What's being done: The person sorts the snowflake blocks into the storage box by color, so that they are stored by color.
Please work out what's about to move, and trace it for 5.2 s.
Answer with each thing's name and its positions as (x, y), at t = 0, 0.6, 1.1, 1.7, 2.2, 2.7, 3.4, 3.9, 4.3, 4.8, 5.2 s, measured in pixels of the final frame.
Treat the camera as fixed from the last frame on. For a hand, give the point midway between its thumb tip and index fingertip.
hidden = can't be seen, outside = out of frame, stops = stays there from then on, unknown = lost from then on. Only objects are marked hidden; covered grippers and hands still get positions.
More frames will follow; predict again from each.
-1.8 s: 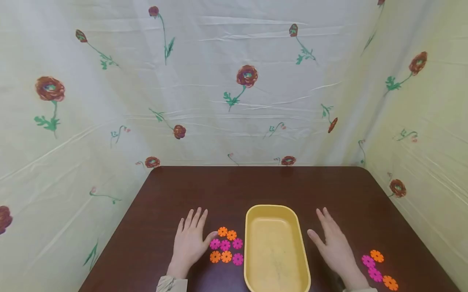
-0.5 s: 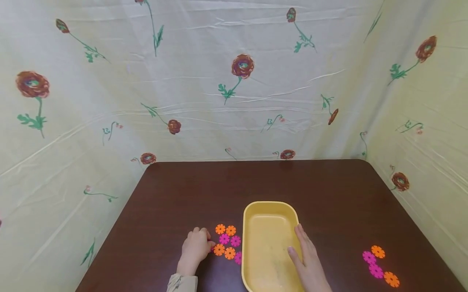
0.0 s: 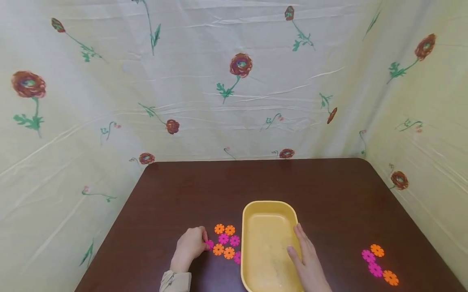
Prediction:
pink snowflake block: (209, 245) (279, 224) stops
pink snowflake block: (235, 241) (235, 241) (235, 241) (235, 241) (235, 241) (235, 241) (236, 236) (246, 211) (271, 213) hidden hidden
left hand: (202, 242) (267, 217) (274, 219) (266, 210) (216, 226) (229, 236) (229, 236) (238, 209) (262, 209) (266, 214) (265, 215)

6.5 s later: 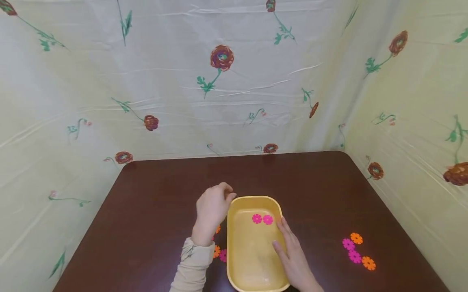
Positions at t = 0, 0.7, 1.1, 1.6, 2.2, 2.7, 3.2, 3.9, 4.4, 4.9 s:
pink snowflake block: (223, 255) (223, 255) (223, 254) (223, 252) (218, 219) (244, 226) (268, 233) (272, 235) (267, 234) (267, 234)
left hand: (227, 194) (216, 251) (217, 254) (216, 251) (211, 216) (249, 218) (260, 229) (263, 229) (263, 215) (225, 212)

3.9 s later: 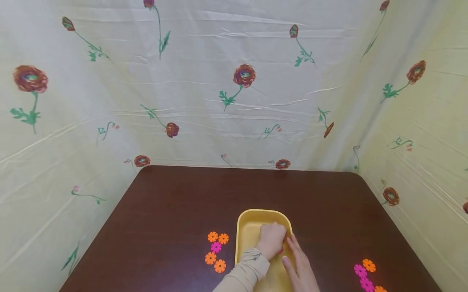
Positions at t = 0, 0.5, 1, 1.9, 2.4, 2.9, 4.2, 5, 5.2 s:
pink snowflake block: (216, 247) (216, 247) (216, 247) (216, 247) (219, 247) (218, 246) (260, 221) (266, 245) (267, 246)
left hand: (273, 242) (274, 227) (237, 221) (211, 244) (213, 246) (213, 248) (252, 218) (257, 233) (256, 231)

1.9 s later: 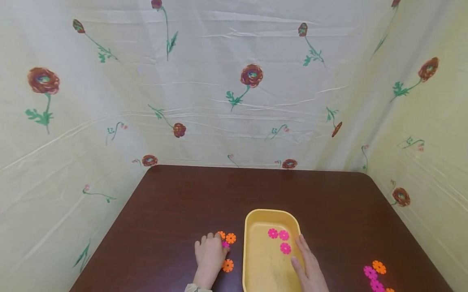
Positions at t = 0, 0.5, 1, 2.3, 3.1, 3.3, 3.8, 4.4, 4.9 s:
pink snowflake block: (225, 246) (227, 247) (225, 246) (268, 221) (274, 246) stops
left hand: (219, 244) (220, 245) (221, 248) (260, 218) (264, 233) (263, 231) (265, 219) (223, 209) (207, 233)

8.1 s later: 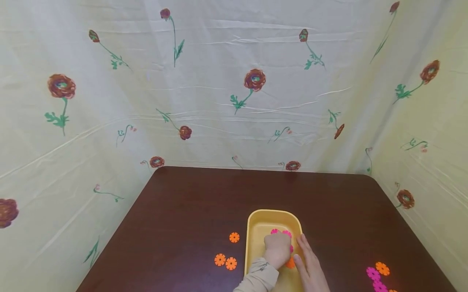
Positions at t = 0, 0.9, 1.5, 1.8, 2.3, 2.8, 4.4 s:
orange snowflake block: (234, 237) (234, 237) (235, 237) (235, 237) (236, 236) (236, 234) (277, 259)
left hand: (281, 246) (261, 214) (229, 228) (228, 231) (227, 234) (228, 231) (269, 247)

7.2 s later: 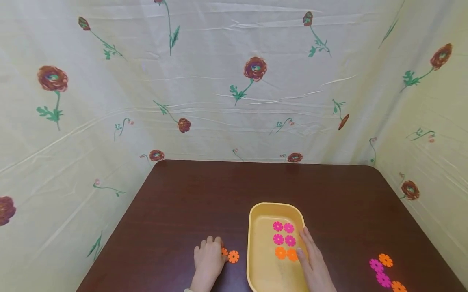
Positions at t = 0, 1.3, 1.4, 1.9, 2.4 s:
orange snowflake block: (224, 253) (250, 231) (257, 228) (288, 253) (295, 270)
left hand: (218, 252) (243, 225) (250, 224) (278, 241) (286, 259)

